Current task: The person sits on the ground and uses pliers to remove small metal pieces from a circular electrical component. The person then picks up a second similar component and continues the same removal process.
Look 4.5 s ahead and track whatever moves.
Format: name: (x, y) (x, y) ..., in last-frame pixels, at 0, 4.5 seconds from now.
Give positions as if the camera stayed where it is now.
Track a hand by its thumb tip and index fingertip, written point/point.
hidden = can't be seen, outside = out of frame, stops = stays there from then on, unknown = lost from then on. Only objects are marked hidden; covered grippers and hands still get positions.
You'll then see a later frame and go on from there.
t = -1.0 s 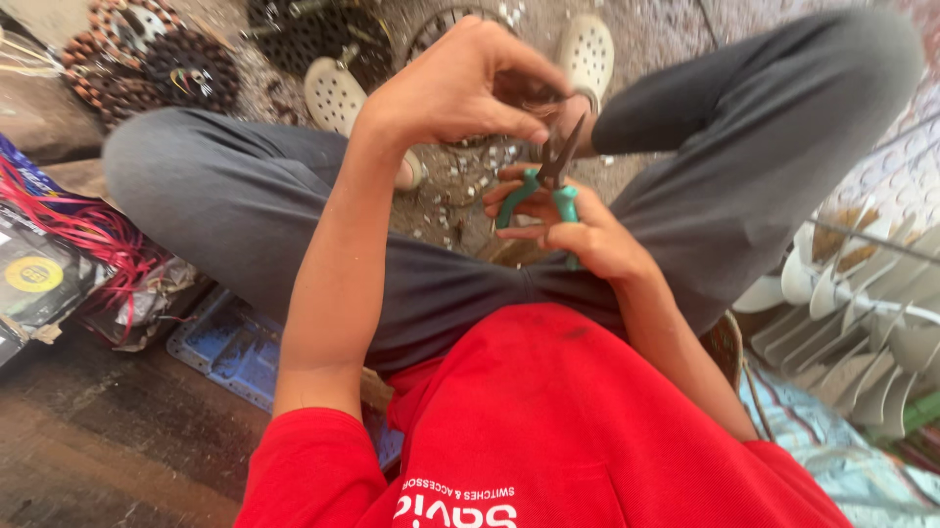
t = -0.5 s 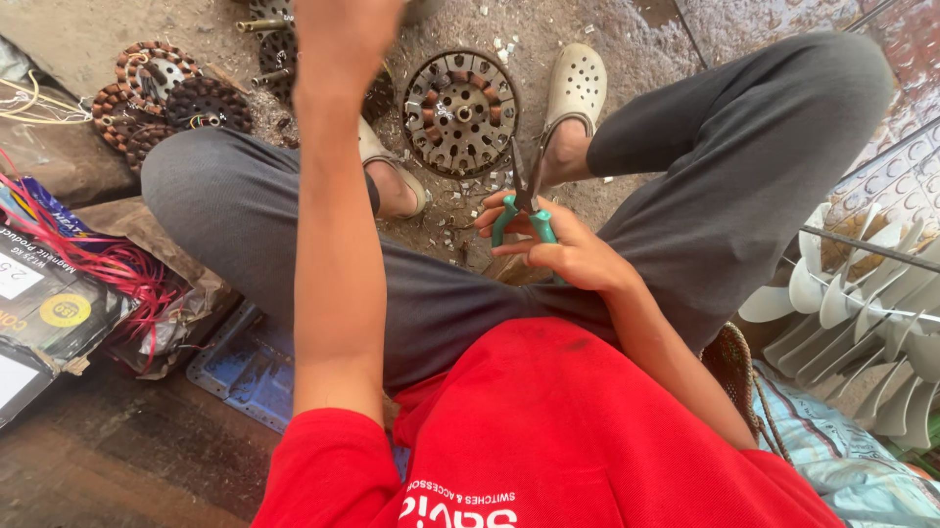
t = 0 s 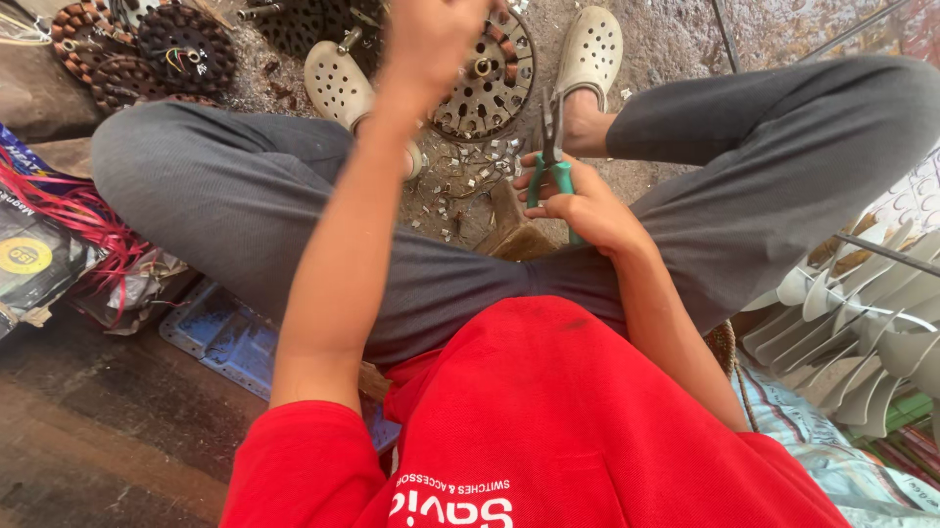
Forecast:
green-handled pliers: (551, 158) (569, 91)
round slotted metal fan stator: (482, 73) (496, 90)
right hand: (544, 202)/(522, 163) (567, 106)/(530, 127)

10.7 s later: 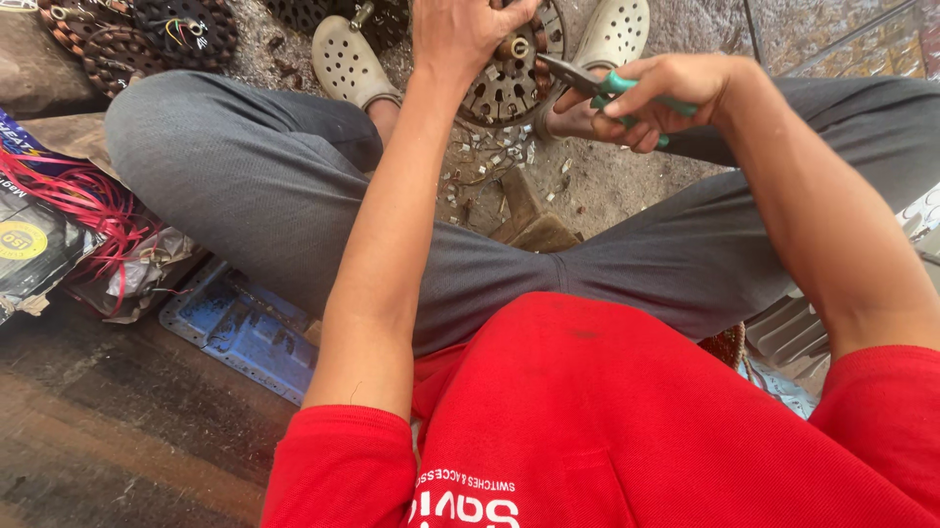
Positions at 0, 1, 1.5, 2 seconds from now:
green-handled pliers: (602, 88) (614, 70) (607, 84) (601, 80)
right hand: (604, 117)/(565, 114) (586, 82)/(581, 55) (584, 96)/(598, 43) (582, 109)/(590, 42)

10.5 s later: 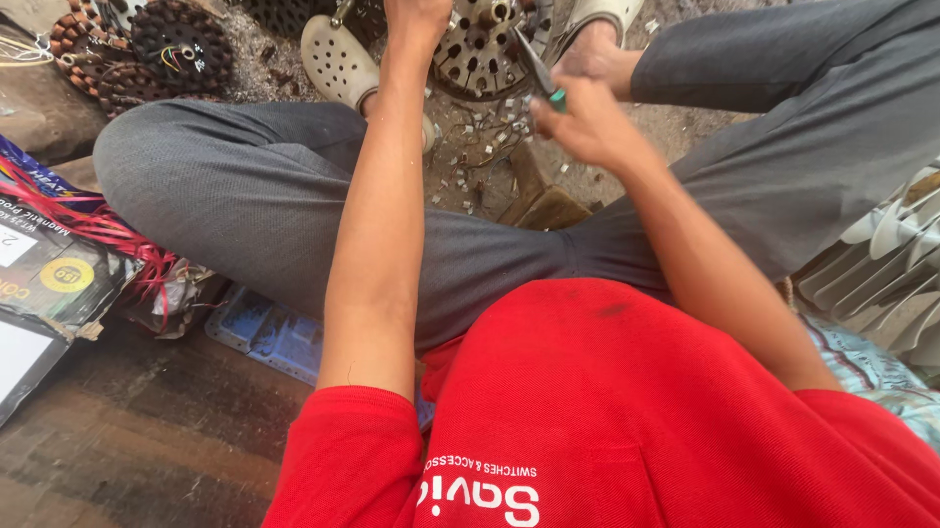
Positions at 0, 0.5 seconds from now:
green-handled pliers: (549, 88) (527, 104)
right hand: (531, 108)/(543, 125) (515, 132)/(513, 145)

